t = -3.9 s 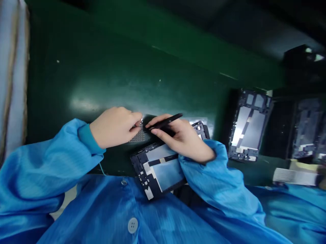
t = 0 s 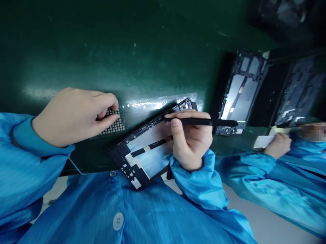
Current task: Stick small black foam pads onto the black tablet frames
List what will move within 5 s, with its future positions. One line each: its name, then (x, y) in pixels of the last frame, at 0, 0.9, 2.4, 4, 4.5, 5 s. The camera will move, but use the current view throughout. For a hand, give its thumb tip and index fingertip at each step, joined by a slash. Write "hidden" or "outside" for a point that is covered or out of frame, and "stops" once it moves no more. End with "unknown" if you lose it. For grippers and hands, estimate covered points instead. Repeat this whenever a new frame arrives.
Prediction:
black tweezers: (200, 122) (161, 108) (182, 113) (230, 180) hidden hidden
black tablet frame: (153, 144) (153, 144) (153, 144) (285, 158) hidden hidden
left hand: (111, 110)/(109, 114) (114, 116)/(109, 114) (115, 115)/(111, 111) (156, 160)/(157, 113) (101, 118)/(113, 114) (138, 85)/(139, 83)
right hand: (174, 122)/(175, 117) (138, 122)/(136, 120) (156, 127)/(152, 123) (199, 154)/(214, 140) outside outside/(217, 3)

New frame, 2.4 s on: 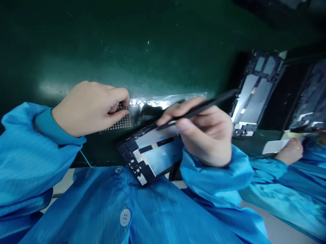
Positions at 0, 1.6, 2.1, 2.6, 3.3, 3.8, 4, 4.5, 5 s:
black tweezers: (199, 108) (243, 181) hidden hidden (231, 165) (290, 150) (209, 101) (153, 88) (166, 148)
black tablet frame: (159, 146) (319, 152) hidden hidden hidden hidden hidden hidden hidden
black tablet frame: hidden outside outside outside (163, 153) (156, 149) (154, 148) stops
left hand: (125, 111)/(121, 107) (169, 155)/(173, 107) (117, 111)/(131, 106) (153, 80)/(153, 79) (157, 183)/(146, 146) unknown
right hand: (170, 122)/(165, 118) (209, 153)/(226, 139) outside outside/(234, 1) (245, 133)/(230, 154) (307, 155)/(268, 135) (170, 113)/(174, 102) (131, 98)/(131, 98) (152, 146)/(153, 144)

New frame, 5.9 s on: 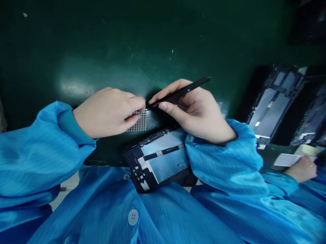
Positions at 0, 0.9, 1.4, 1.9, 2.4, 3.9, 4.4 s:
black tweezers: (179, 94) (184, 156) (178, 96) (238, 125) (233, 130) (204, 109) (174, 103)
left hand: (136, 115)/(133, 116) (135, 113)/(135, 112) (135, 114)/(136, 112) (134, 111)/(135, 112) (138, 113)/(136, 112) (137, 112)/(137, 112) (134, 112)/(134, 109)
right hand: (154, 105)/(152, 102) (161, 148)/(164, 145) (154, 109)/(151, 104) (208, 118)/(205, 121) (192, 124)/(192, 120) (171, 118)/(167, 113) (154, 113)/(151, 110)

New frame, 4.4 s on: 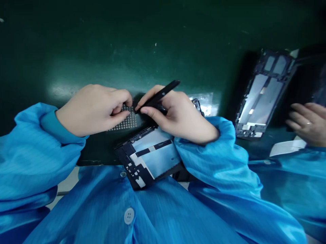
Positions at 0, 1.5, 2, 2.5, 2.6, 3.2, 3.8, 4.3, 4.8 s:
black tweezers: (158, 96) (217, 161) hidden hidden hidden hidden (157, 102) (175, 150) (179, 138)
black tablet frame: outside outside outside outside outside (161, 149) stops
left hand: (124, 110)/(125, 107) (149, 103)/(120, 77) (103, 85)/(95, 58) (139, 42)/(131, 40) outside/(151, 23) (149, 124)/(143, 117) (125, 113)/(124, 113) stops
right hand: (139, 108)/(138, 105) (190, 142)/(204, 127) outside outside outside/(203, 24) unknown

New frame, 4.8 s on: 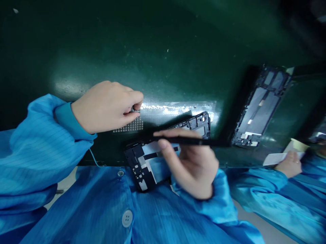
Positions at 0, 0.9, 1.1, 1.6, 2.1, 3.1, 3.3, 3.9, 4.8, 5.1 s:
black tweezers: (191, 141) (191, 150) (191, 149) (168, 108) (176, 107) (207, 115) (243, 132) (228, 132) (228, 132) (225, 134)
left hand: (132, 110)/(130, 111) (132, 109)/(130, 111) (132, 108)/(131, 111) (132, 108)/(132, 110) (132, 108)/(131, 111) (132, 110)/(130, 112) (134, 109)/(129, 112) (142, 109)/(130, 110) (139, 110)/(130, 110) (137, 110)/(130, 110)
right hand: (156, 138)/(157, 130) (167, 146)/(172, 143) (161, 146)/(166, 142) (149, 118)/(146, 113) (157, 122)/(155, 118) (168, 121)/(169, 114) (205, 126)/(211, 121) (196, 128)/(202, 124) (198, 127)/(201, 124) (195, 128)/(198, 124)

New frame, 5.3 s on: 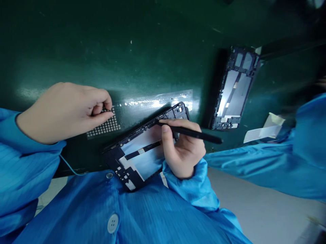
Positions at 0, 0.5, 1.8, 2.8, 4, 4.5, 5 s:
black tweezers: (190, 133) (139, 114) (197, 128) (242, 132) hidden hidden hidden
black tablet frame: (148, 146) (148, 146) (148, 146) (148, 146) (166, 155) outside outside
left hand: (109, 112)/(103, 113) (107, 112)/(105, 114) (111, 110)/(104, 113) (124, 117)/(110, 109) (153, 168)/(157, 131) (90, 70)/(65, 14) (77, 60)/(72, 45)
right hand: (162, 128)/(165, 123) (125, 127)/(121, 123) (165, 125)/(167, 118) (214, 127)/(218, 125) (171, 184)/(182, 172) outside outside

